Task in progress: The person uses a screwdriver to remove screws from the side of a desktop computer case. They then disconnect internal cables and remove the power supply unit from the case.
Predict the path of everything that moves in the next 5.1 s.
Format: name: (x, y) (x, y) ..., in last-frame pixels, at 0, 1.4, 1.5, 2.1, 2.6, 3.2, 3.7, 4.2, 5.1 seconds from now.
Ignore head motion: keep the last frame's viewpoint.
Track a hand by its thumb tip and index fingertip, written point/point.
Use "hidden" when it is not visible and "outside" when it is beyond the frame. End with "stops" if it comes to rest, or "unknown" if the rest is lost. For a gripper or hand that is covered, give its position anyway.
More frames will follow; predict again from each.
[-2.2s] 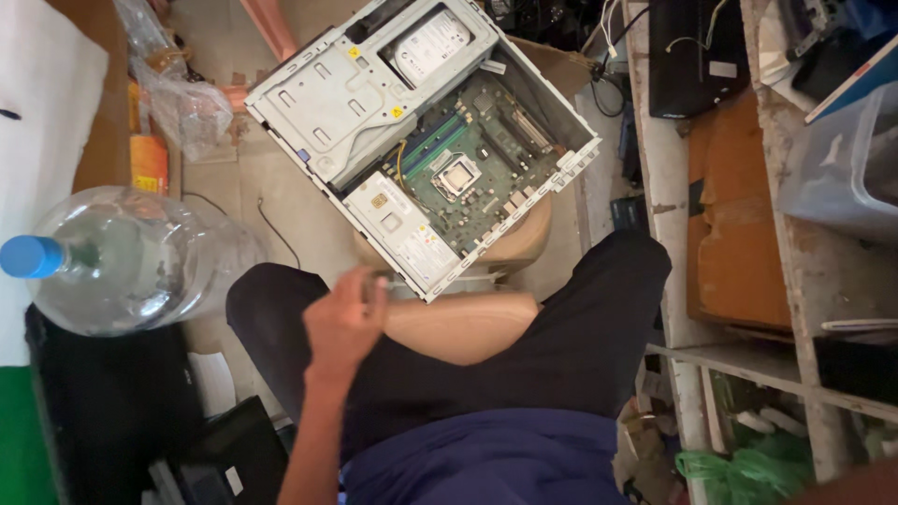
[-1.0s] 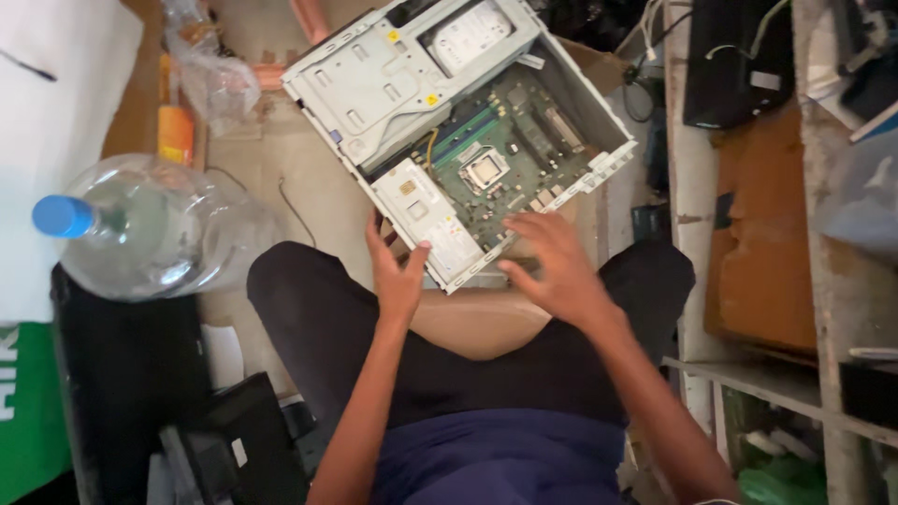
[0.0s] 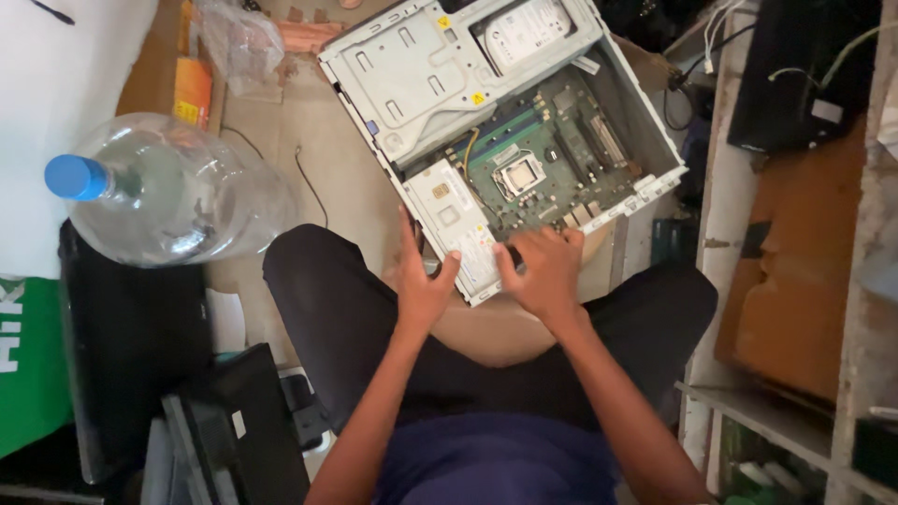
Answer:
open desktop computer case: (500, 137) (498, 126) (496, 127) (491, 120) (499, 125) stops
left hand: (455, 253)/(402, 206) (463, 275)/(410, 232) (462, 270)/(408, 228) (445, 167)/(429, 133) (473, 171)/(438, 164) (471, 168)/(437, 170) (472, 165)/(436, 157) (482, 163)/(436, 160) (429, 193)/(403, 162)
right hand: (496, 248)/(507, 249) (516, 277)/(514, 273) (515, 273)/(513, 270) (505, 255)/(504, 251) (502, 258)/(501, 249) (498, 257)/(500, 253) (505, 318)/(496, 296) (467, 350)/(480, 291) (664, 151)/(672, 146)

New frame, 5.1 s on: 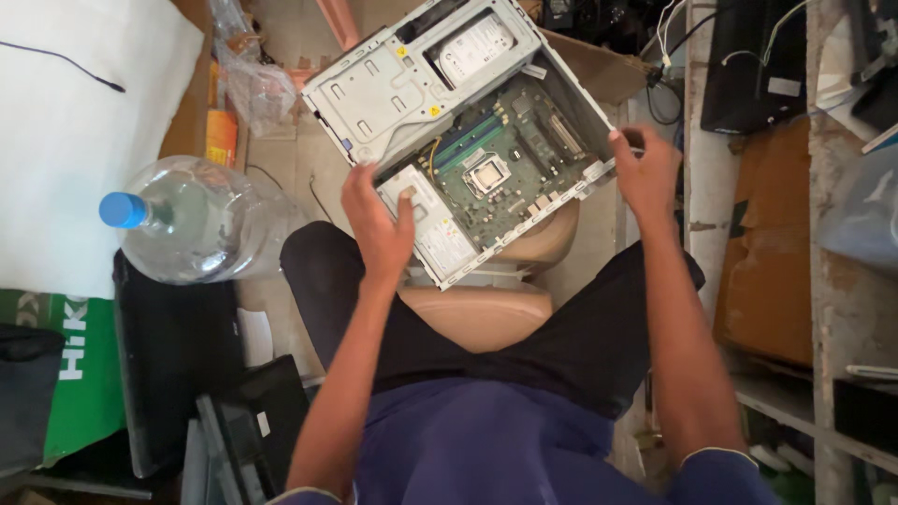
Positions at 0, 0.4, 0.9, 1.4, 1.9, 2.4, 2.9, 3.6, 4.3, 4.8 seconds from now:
open desktop computer case: (463, 133) (463, 140) (462, 152) stops
thin grey wire with white plug: hidden hidden hidden hidden (481, 193) (518, 181) (486, 160) (512, 191) (519, 203) (503, 168)
left hand: (402, 196)/(375, 170) (385, 205)/(358, 174) (364, 193)/(343, 157) (363, 195)/(344, 159) (361, 198)/(341, 163) (362, 199)/(344, 165) (448, 223)/(452, 210) (515, 231)/(514, 228) (530, 219)/(516, 223) (448, 235)/(446, 233)
right hand: (620, 137)/(629, 132) (613, 151)/(617, 145) (595, 205)/(604, 193) (465, 243)/(467, 234) (489, 194)/(503, 208) (535, 181)/(537, 193) (510, 178)/(507, 181) (555, 159)/(560, 145) (533, 183)/(538, 177) (530, 184)/(534, 185)

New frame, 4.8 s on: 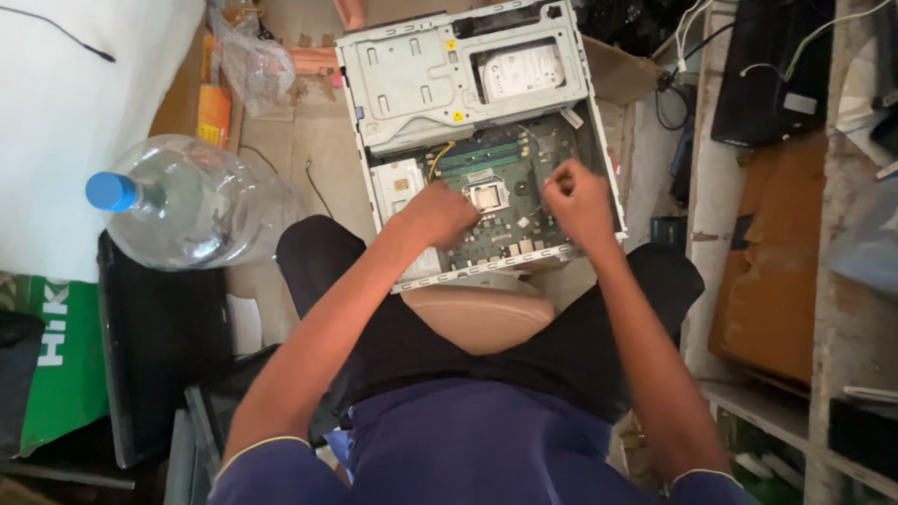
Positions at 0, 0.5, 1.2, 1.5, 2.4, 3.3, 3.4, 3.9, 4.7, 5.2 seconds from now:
yellow and black power cable: (436, 160) (440, 160) (436, 158) (438, 161) (419, 157) (455, 139) (456, 163) (427, 168) (365, 175) (365, 170)
thin grey wire with white plug: (519, 163) (504, 141) (500, 139) (500, 139) (499, 143) (520, 202) (510, 211) (473, 245) (405, 192) (420, 163)
left hand: (458, 229)/(456, 227) (449, 230)/(454, 234) (451, 231)/(458, 233) (453, 234)/(460, 237) (454, 208)/(459, 205) (464, 156)/(482, 131) (468, 175)/(481, 152) (446, 183)/(450, 163) (392, 192)/(389, 201) (395, 193)/(392, 195)
right hand: (546, 181)/(551, 182) (540, 186)/(547, 181) (537, 186)/(545, 180) (537, 187)/(545, 179) (535, 190)/(544, 182) (531, 194)/(537, 198) (520, 201)/(527, 205) (484, 231)/(490, 236) (454, 191)/(433, 177) (450, 190)/(428, 169)

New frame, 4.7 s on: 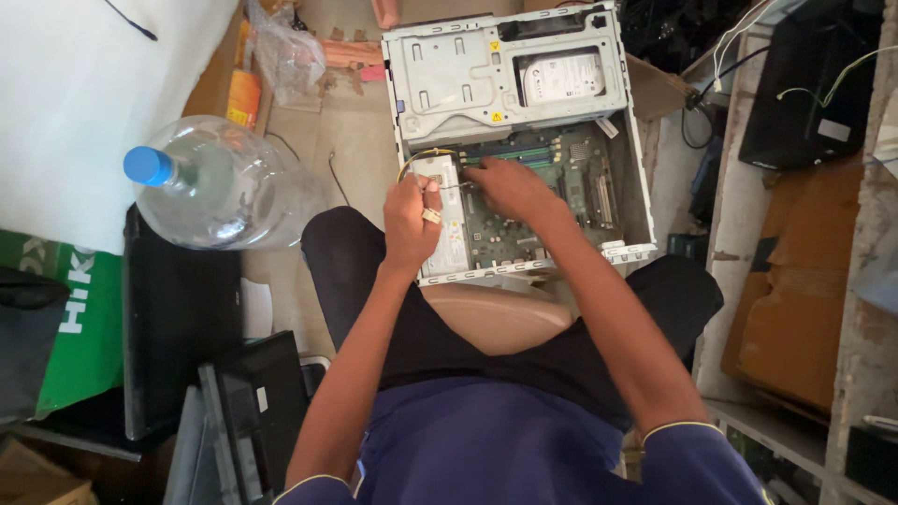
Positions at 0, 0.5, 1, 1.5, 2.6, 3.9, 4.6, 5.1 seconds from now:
thin grey wire with white plug: (446, 187) (464, 159) (460, 146) stops
right hand: (488, 191)/(469, 175) (486, 189)/(465, 167) (487, 184)/(462, 158) (492, 172)/(460, 150) (569, 161)/(561, 149) (561, 164)/(560, 143) (553, 163)/(560, 141) (548, 163)/(558, 138)

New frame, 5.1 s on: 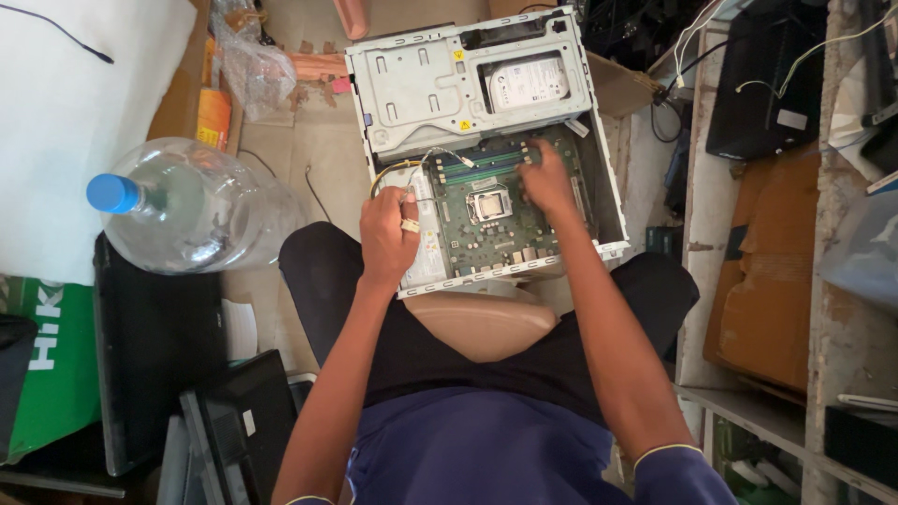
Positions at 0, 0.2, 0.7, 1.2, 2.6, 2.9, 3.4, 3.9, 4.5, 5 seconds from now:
yellow and black power cable: (382, 175) (382, 173) (467, 226) (489, 187) (418, 229) (419, 223) (426, 240) (421, 240) stops
thin grey wire with white plug: (429, 153) (430, 151) (550, 293) (569, 230) (603, 176) (598, 174) (598, 180) (589, 213) (580, 258) (610, 173)
left hand: (411, 197)/(407, 204) (414, 197)/(409, 201) (526, 281)/(523, 270) (517, 283)/(532, 244) (421, 238)/(418, 258) (418, 227)/(418, 255) (431, 252)/(422, 271) (427, 253)/(415, 274) (421, 249)/(412, 270) (421, 248)/(411, 268)
right hand: (519, 166)/(528, 141) (509, 172)/(514, 162) (466, 175)/(451, 195) (499, 176)/(497, 192) (595, 173)/(593, 190) (590, 175)/(588, 191) (593, 184)/(592, 200) (580, 215)/(586, 224) (570, 279)/(565, 250) (651, 150)/(634, 147)

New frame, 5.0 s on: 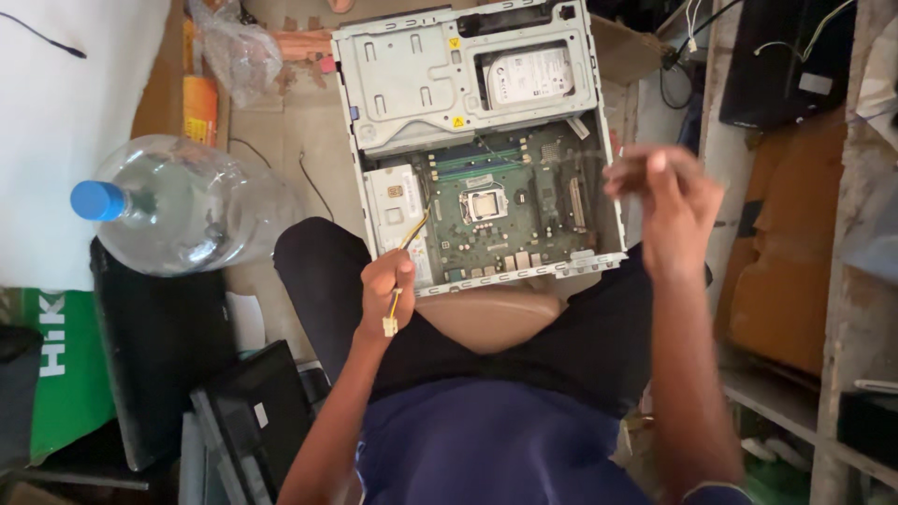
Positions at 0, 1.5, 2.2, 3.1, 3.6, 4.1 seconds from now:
yellow and black power cable: (407, 248) (406, 242) (448, 244) stops
thin grey wire with white plug: (606, 182) (558, 111) stops
left hand: (410, 259)/(401, 279) (410, 255)/(405, 272) (417, 239)/(398, 200) (426, 213)/(372, 167) stops
right hand: (652, 154)/(634, 151) (635, 140)/(635, 130) (420, 186)/(419, 158) (392, 190)/(398, 179) (438, 187)/(432, 176) (443, 197)/(424, 172)

